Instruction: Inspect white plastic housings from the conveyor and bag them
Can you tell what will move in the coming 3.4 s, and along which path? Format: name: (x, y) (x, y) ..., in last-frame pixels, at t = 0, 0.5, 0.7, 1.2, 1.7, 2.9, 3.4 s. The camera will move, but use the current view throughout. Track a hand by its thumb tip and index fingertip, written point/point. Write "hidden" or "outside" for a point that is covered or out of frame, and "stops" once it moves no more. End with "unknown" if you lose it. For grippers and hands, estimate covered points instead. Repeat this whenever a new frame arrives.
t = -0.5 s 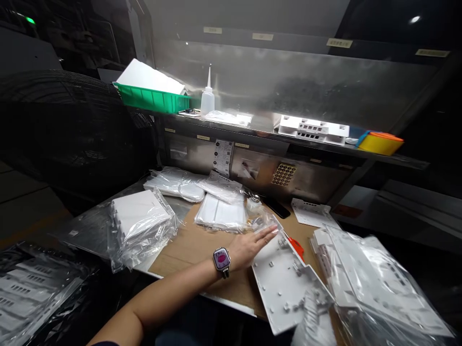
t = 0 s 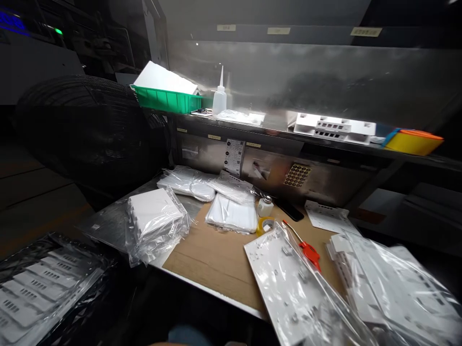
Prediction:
white plastic housing: (252, 245) (207, 208) (139, 215) (146, 214) (152, 213) (161, 189) hidden
clear plastic bag: (244, 223) (207, 214) (142, 225) (149, 225) (153, 227) (150, 204) hidden
stack of bagged white housings: (156, 217) (156, 217) (156, 217) (145, 234) (156, 229) (160, 211) outside

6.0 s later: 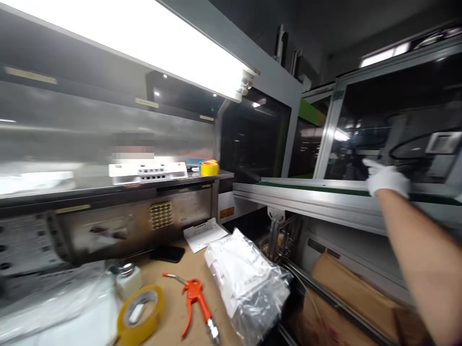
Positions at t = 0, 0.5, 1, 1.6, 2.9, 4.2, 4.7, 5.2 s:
white plastic housing: hidden (196, 259) hidden outside outside outside outside outside

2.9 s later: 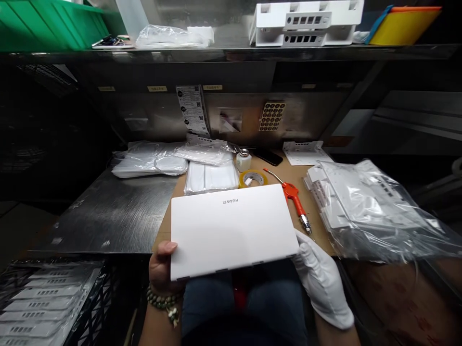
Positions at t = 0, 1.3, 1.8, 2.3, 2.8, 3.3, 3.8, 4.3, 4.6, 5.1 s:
white plastic housing: (232, 229) (241, 230) (237, 229) (223, 234) (175, 210) (178, 197) (186, 196) (200, 205) (205, 205) (206, 207)
small white wipe: (249, 181) (249, 181) (249, 181) (249, 181) (246, 179) (242, 152) (239, 148) (192, 230) (205, 220) (200, 245)
left hand: (174, 241)/(192, 215) (200, 237)/(204, 238) (193, 237)/(200, 238) (167, 225)/(189, 219) (150, 234)/(160, 205) (156, 217)/(161, 203) (164, 217)/(173, 206) (187, 226)/(193, 206) (192, 231)/(198, 207) (189, 223)/(193, 203)
right hand: (298, 243)/(287, 228) (276, 239)/(277, 226) (271, 238)/(273, 226) (268, 228)/(265, 224) (249, 183)/(248, 185) (245, 149)/(246, 151) (240, 149)/(239, 150) (202, 224)/(198, 222) (214, 222)/(208, 217) (211, 244)/(206, 242)

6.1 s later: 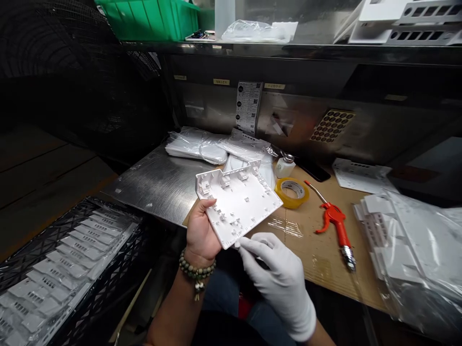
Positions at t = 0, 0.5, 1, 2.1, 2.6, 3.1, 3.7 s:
white plastic housing: (238, 202) (226, 207) (233, 214) (256, 231) (255, 235) (254, 216) (247, 219)
small white wipe: (238, 244) (309, 222) (299, 226) (286, 188) (249, 191) (279, 193) (295, 194)
left hand: (217, 198)/(229, 184) (196, 205)/(208, 180) (199, 212)/(218, 188) (239, 219)/(235, 200) (258, 216)/(247, 193) (203, 194)/(234, 186) (198, 197)/(229, 191)
right hand: (242, 249)/(234, 242) (308, 228)/(305, 222) (301, 232)/(295, 227) (289, 195)/(289, 187) (263, 197)/(260, 186) (292, 184)/(295, 189) (318, 199)/(309, 195)

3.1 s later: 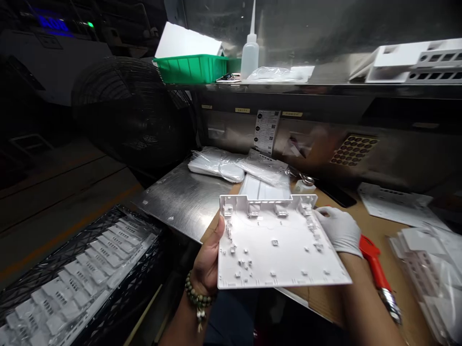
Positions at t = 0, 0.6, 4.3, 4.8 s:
white plastic housing: (278, 242) (266, 245) hidden (355, 279)
small white wipe: (301, 216) (317, 216) stops
left hand: (228, 215)/(256, 209) (222, 217)/(251, 213) (271, 198)/(261, 189) (280, 208)/(273, 200)
right hand: (313, 209)/(316, 214) (344, 227)/(333, 221) unknown

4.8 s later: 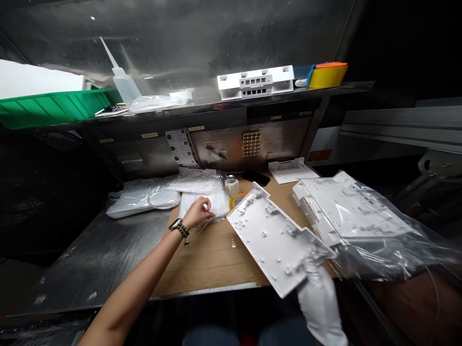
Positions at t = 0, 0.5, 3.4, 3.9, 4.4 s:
white plastic housing: (278, 240) (236, 235) (436, 217) stops
clear plastic bag: (204, 204) (202, 200) (356, 226) stops
left hand: (215, 214)/(207, 210) (190, 196)/(201, 193) unknown
right hand: (295, 254)/(284, 249) (255, 245)/(253, 234) unknown

